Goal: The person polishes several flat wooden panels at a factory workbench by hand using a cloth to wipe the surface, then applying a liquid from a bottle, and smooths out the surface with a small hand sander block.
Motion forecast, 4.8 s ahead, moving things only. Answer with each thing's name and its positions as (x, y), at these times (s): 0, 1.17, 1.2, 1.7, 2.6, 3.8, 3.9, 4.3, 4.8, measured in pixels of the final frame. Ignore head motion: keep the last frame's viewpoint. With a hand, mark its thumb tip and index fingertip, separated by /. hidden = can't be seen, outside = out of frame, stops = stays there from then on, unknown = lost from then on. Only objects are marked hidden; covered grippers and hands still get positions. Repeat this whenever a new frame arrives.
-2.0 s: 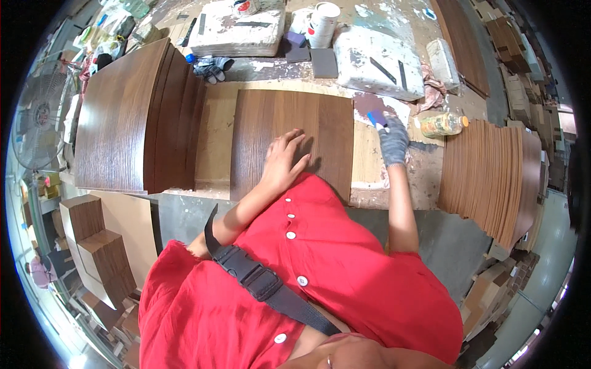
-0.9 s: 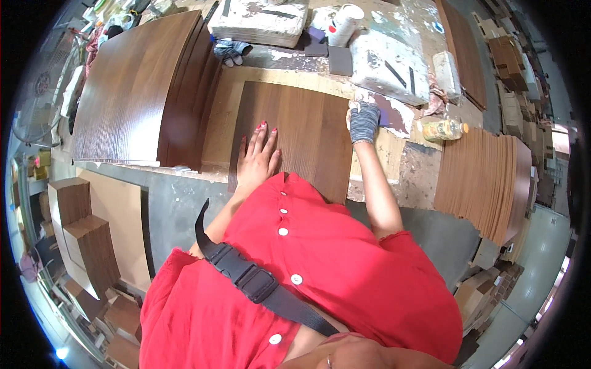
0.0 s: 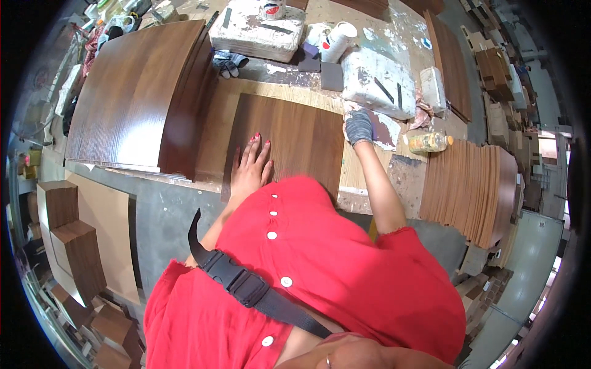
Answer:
brown wood-grain panel: (286, 149) (286, 149) (286, 149) (286, 149) (286, 149) (286, 149) (286, 149) (303, 127) (292, 76)
crumpled pinkish-white cloth: (350, 118) (358, 109) (359, 108) (349, 129) (378, 182) (361, 116) (378, 130) (361, 180) (334, 122)
left hand: (270, 162)/(266, 141) (264, 184)/(269, 174) (263, 193)/(270, 186) (229, 217)/(230, 195) (230, 190)/(251, 168) (252, 196)/(250, 170) (245, 193)/(249, 167) (231, 138)/(252, 121) (257, 85)/(248, 77)
right hand: (346, 114)/(345, 112) (347, 113)/(346, 110) (346, 113)/(345, 110) (359, 118)/(352, 114) (395, 181)/(388, 172) (369, 103)/(369, 97) (385, 121)/(387, 113) (363, 165)/(374, 143) (330, 124)/(328, 106)

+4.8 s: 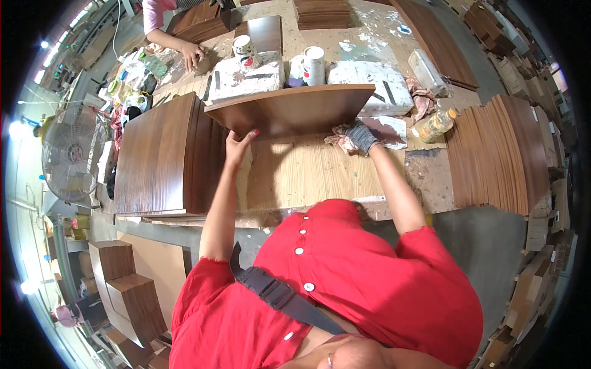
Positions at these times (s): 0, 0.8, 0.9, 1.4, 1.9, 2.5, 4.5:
brown wood-grain panel: (290, 112) (310, 177) (314, 174) stops
crumpled pinkish-white cloth: (342, 139) (374, 196) (377, 181) (285, 172) (386, 186) (367, 185) (352, 183)
left hand: (254, 129)/(247, 125) (255, 183)/(267, 191) (258, 178)/(268, 183) (251, 176)/(271, 180) (262, 176)/(270, 176) (271, 181)/(268, 173) (251, 226)/(263, 227)
right hand: (338, 143)/(332, 126) (371, 181)/(368, 177) (379, 163)/(373, 160) (283, 186)/(276, 172) (384, 201)/(381, 190) (364, 197)/(363, 184) (365, 189)/(366, 182)

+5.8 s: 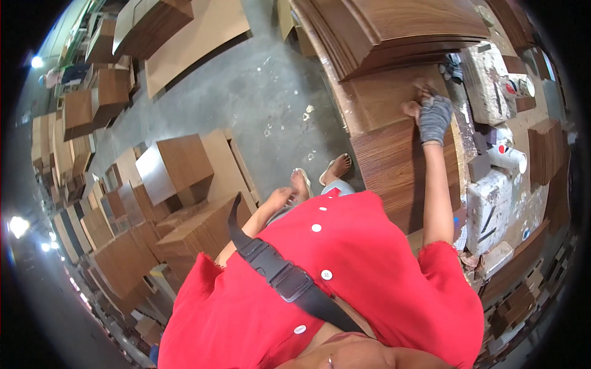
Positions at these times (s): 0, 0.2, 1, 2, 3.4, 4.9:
small blue sanding block: (452, 224) (452, 224) (452, 224) (452, 224) (452, 224) (452, 210)
crumpled pinkish-white cloth: (420, 98) (289, 124) (399, 116) (434, 182) (421, 174) (426, 273)
left hand: (292, 189)/(296, 194) (294, 194)/(299, 198) (285, 211)/(288, 214) (325, 146)/(318, 155) (406, 145)/(422, 135) unknown
right hand: (403, 101)/(412, 100) (301, 130)/(300, 120) (417, 123)/(418, 111) (448, 185)/(451, 186) (403, 181)/(415, 173) (452, 208)/(456, 207)

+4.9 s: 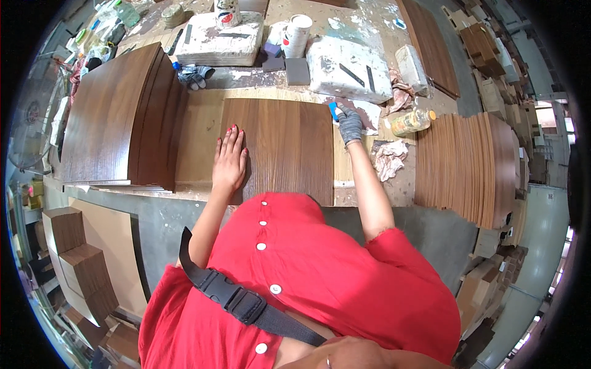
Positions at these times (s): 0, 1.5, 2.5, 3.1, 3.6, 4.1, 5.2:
small blue sanding block: (335, 112) (331, 120) (333, 154) (333, 198) (335, 225) (225, 205) (286, 208)
right hand: (335, 110)/(337, 105) (330, 119)/(334, 116) (335, 156)/(337, 149) (335, 200)/(337, 191) (336, 226)/(340, 215) (221, 211)/(229, 190) (282, 209)/(295, 198)

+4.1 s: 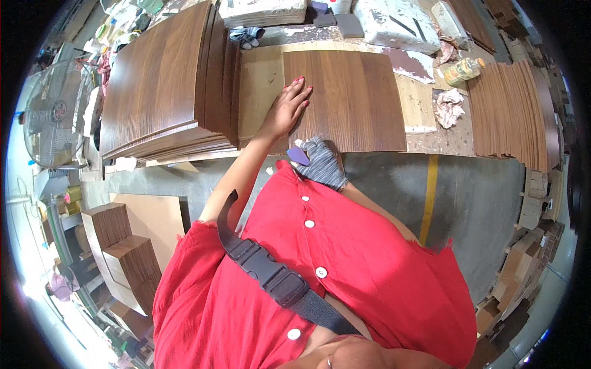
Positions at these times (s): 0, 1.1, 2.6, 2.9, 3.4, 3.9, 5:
small blue sanding block: (298, 156) (364, 154) (318, 97) (286, 154) (284, 153) (279, 82) (305, 49)
left hand: (307, 102)/(310, 87) (305, 102)/(309, 86) (346, 113)/(338, 96) (349, 111)/(342, 92) stops
right hand: (293, 164)/(300, 141) (357, 158)/(370, 144) (323, 104)/(317, 94) (294, 157)/(284, 149) (294, 152)/(285, 146) (284, 83)/(280, 79) (300, 48)/(303, 43)

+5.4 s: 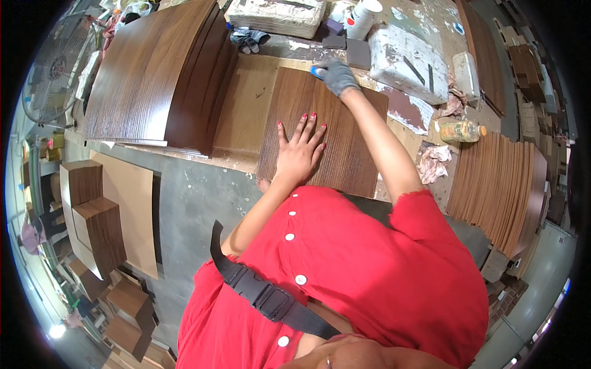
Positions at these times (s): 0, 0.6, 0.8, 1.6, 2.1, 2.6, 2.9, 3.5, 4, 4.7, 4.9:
small blue sanding block: (318, 72) (362, 84) (392, 95) (392, 98) (386, 159) (405, 164) (420, 118) stops
crumpled pinkish-white cloth: (433, 163) (433, 163) (433, 163) (433, 163) (433, 163) (433, 163) (433, 163) (424, 158) (385, 121) (380, 186) (374, 208)
right hand: (315, 70)/(317, 67) (360, 82)/(363, 81) (389, 93)/(392, 91) (390, 97)/(396, 96) (383, 163)/(388, 156) (400, 173)/(408, 164) (416, 120)/(425, 112) (409, 172)/(410, 171) (371, 135)/(380, 124) (363, 200)/(375, 184) (366, 218)/(371, 207)

